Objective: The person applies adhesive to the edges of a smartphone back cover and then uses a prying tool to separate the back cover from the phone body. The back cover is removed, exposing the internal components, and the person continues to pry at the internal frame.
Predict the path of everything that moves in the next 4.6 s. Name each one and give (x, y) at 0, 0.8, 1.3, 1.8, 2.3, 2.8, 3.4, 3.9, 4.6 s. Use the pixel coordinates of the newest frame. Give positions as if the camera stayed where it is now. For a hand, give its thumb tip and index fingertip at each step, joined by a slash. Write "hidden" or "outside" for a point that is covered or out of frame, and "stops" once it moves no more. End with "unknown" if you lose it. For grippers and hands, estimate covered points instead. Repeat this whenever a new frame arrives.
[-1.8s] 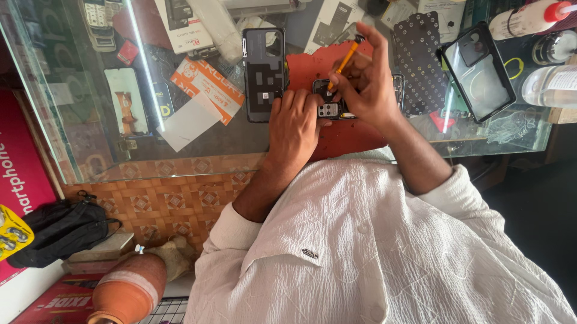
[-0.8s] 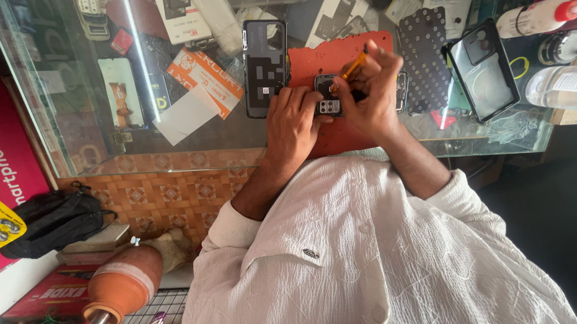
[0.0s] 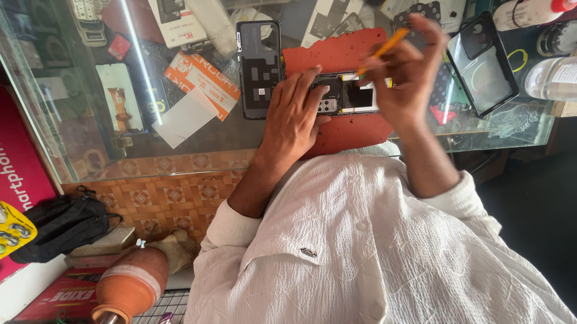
orange precision screwdriver: (383, 50) (399, 94) (394, 96) (389, 97) (386, 96) (391, 94) (416, 91) (413, 91) (396, 96)
black phone back cover: (261, 70) (261, 70) (251, 65) (235, 66) stops
opened smartphone body: (350, 94) (333, 83) stops
left hand: (330, 120)/(322, 88) (320, 118)/(308, 63) (287, 110)/(240, 51) (331, 109)/(310, 73) (358, 104)/(352, 89) (358, 104)/(352, 89) (362, 103)/(359, 100) (370, 86)/(364, 83) (363, 103)/(363, 87)
right hand: (367, 59)/(411, 25) (387, 103)/(425, 92) (384, 103)/(417, 93) (372, 99)/(400, 90) (376, 104)/(396, 94) (385, 97)/(413, 84) (407, 96)/(445, 81) (398, 98)/(442, 82) (384, 103)/(420, 87)

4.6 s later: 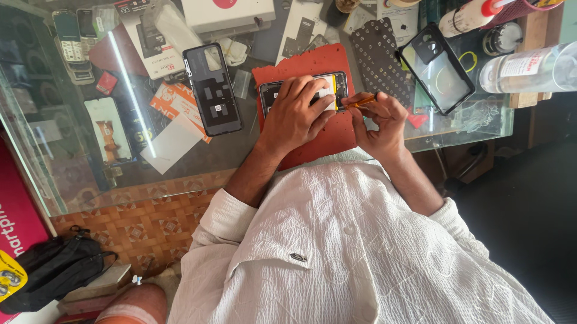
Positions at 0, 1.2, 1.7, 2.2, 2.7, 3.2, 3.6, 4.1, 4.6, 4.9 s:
orange precision screwdriver: (362, 103) (378, 99) (378, 95) (360, 112) (356, 106) (362, 100) (359, 105) (362, 101) (384, 92) (382, 85)
left hand: (334, 113)/(331, 97) (337, 112)/(334, 109) (335, 104)/(331, 96) (220, 98)/(209, 94) (219, 100)/(218, 86) (330, 118)/(319, 98) (330, 114)/(321, 96) (330, 113)/(320, 96) (340, 115)/(337, 110) (338, 108)/(334, 101)
right hand: (353, 111)/(380, 93) (369, 107)/(403, 85) (368, 107)/(403, 84) (352, 116)/(374, 103) (354, 112)/(362, 103) (347, 105)/(365, 89) (356, 109)/(376, 93) (348, 110)/(376, 91) (376, 98)/(410, 77) (375, 94)/(409, 70)

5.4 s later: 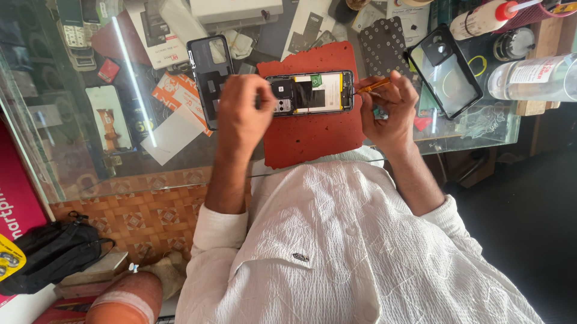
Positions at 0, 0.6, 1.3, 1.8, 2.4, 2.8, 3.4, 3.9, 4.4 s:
orange precision screwdriver: (375, 86) (368, 87) (373, 84) (380, 83) (370, 83) (363, 88) (352, 94) (358, 86) (367, 84)
left hand: (266, 90)/(263, 89) (268, 89)/(265, 78) (344, 116)/(339, 93) (348, 106)/(346, 90) (269, 83)/(265, 77) (222, 90)/(216, 84) (221, 90)/(220, 73) (338, 124)/(336, 105) (338, 120)/(336, 104)
right hand: (365, 93)/(387, 72) (354, 93)/(378, 77) (363, 93)/(386, 71) (373, 90)/(402, 70) (359, 94)/(392, 69) (355, 96)/(380, 76) (348, 99)/(359, 85) (352, 95)/(368, 74) (350, 94)/(382, 70)

